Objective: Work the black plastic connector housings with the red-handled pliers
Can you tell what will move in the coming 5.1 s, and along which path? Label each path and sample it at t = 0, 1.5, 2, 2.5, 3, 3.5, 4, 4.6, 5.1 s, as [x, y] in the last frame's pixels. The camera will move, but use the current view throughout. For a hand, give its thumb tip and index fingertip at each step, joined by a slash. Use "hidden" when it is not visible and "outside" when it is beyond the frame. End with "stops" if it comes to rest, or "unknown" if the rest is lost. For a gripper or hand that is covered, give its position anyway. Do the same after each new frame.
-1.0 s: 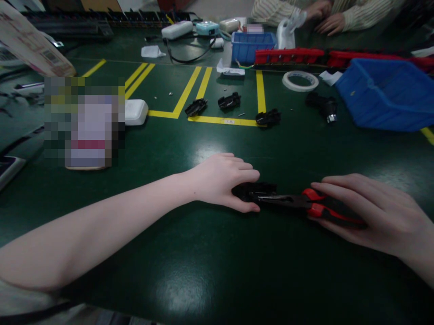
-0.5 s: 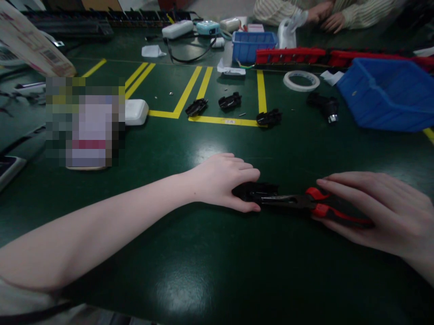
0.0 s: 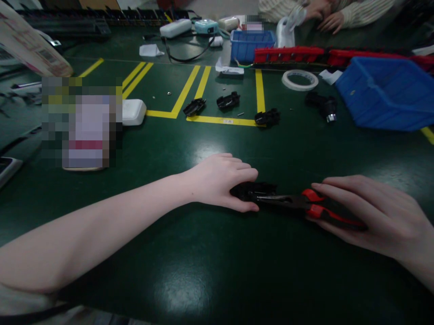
red-handled needle-nose pliers: [309, 205] [315, 200] [317, 196] [318, 192] [319, 188] [313, 176] [315, 173] [326, 174] [326, 174]
black plastic connector housing: [252, 191] [250, 192] [255, 193] [256, 193] [254, 193] [260, 194] [263, 188] [267, 192] [269, 193]
left hand: [257, 211]/[244, 190] [259, 212]/[243, 190] [260, 213]/[243, 190] [255, 209]/[252, 185] [255, 207]/[261, 181] [252, 200]/[256, 189] [251, 194]/[255, 191] [253, 196]/[255, 193] [266, 204]/[271, 199]

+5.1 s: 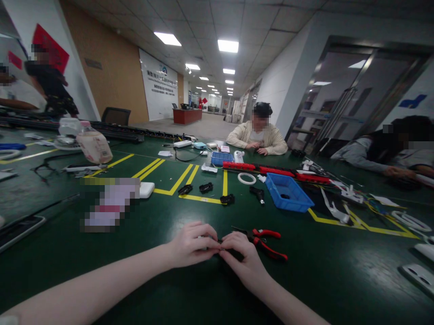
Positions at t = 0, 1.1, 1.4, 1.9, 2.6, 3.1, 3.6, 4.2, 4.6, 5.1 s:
black plastic connector housing: [220, 246] [219, 253] [215, 255] [215, 256] [214, 255] [217, 248] [220, 247] [221, 247] [221, 246] [216, 236]
left hand: [217, 250]/[220, 248] [218, 269]/[220, 247] [220, 270]/[217, 249] [220, 271]/[218, 250] [220, 267]/[218, 249] [217, 262]/[221, 238] outside [238, 272]/[245, 251] [214, 253]/[223, 239] [213, 243]/[218, 230]
right hand: [220, 251]/[218, 253] [230, 248]/[227, 249] [227, 251]/[224, 254] [226, 253]/[222, 255] [223, 255]/[219, 255] [232, 247]/[226, 236] [237, 238]/[233, 228] [256, 244]/[259, 223] [259, 241]/[259, 221] [256, 245]/[256, 226]

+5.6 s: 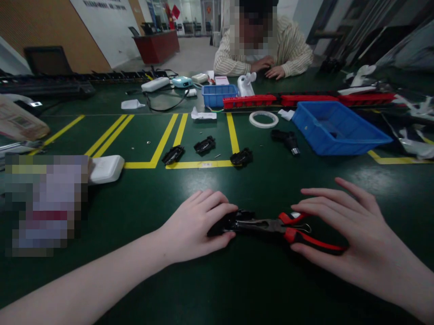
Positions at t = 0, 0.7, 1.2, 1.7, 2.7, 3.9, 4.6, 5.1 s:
red-handled needle-nose pliers: [287, 227] [288, 227] [286, 227] [285, 228] [295, 201] [281, 220] stops
black plastic connector housing: [234, 222] [234, 222] [234, 221] [234, 221] [241, 217] [233, 211] [234, 209] [234, 208]
left hand: [231, 233]/[238, 211] [231, 233]/[238, 211] [231, 233]/[238, 211] [231, 233]/[238, 210] [230, 229]/[239, 218] [229, 221]/[230, 216] stops
right hand: [294, 242]/[293, 211] [296, 243]/[293, 212] [295, 244]/[292, 215] [294, 245]/[288, 216] [307, 214]/[300, 187] [294, 232]/[285, 208] [289, 234]/[284, 207] [289, 234]/[287, 207]

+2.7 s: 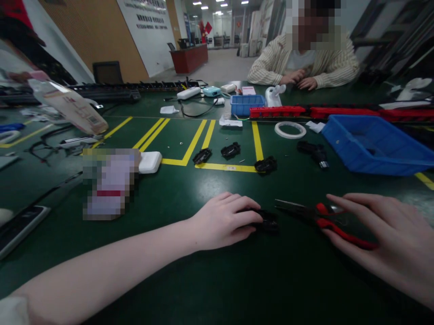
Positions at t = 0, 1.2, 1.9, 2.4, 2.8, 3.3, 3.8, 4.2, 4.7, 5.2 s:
red-handled needle-nose pliers: [321, 216] [304, 234] [303, 233] [302, 232] [302, 233] [304, 234] [303, 233] [306, 232] [327, 214] [328, 230]
black plastic connector housing: [264, 221] [256, 214] [258, 213] [258, 212] [257, 214] [257, 214] [254, 213] [253, 215] [259, 218] [259, 218]
left hand: [253, 231]/[262, 222] [252, 223]/[253, 218] [251, 222]/[257, 218] [251, 224]/[255, 219] [251, 226]/[255, 218] [251, 225]/[256, 219] [251, 224]/[263, 207] [253, 228]/[264, 209] [254, 230]/[264, 213] [254, 229]/[263, 218]
right hand: [335, 231]/[329, 201] [320, 246]/[311, 220] [314, 247]/[310, 219] [314, 247]/[313, 219] [313, 251]/[308, 221] [313, 252]/[310, 226] [311, 250]/[309, 226] [317, 248]/[312, 223] [321, 232]/[333, 204] [328, 227]/[318, 216]

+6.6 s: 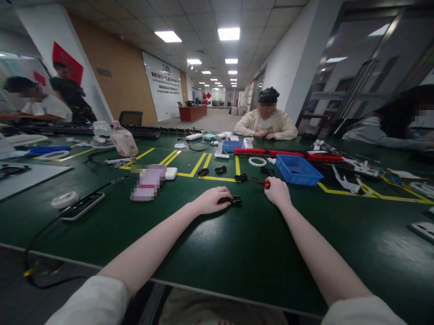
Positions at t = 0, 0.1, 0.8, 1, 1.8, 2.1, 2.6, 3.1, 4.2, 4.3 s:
red-handled needle-nose pliers: [267, 184] [266, 185] [260, 188] [255, 191] [246, 197] stops
right hand: [261, 186]/[264, 180] [260, 186]/[263, 181] [252, 190]/[257, 189] [254, 187]/[255, 192] [246, 191]/[247, 196] stops

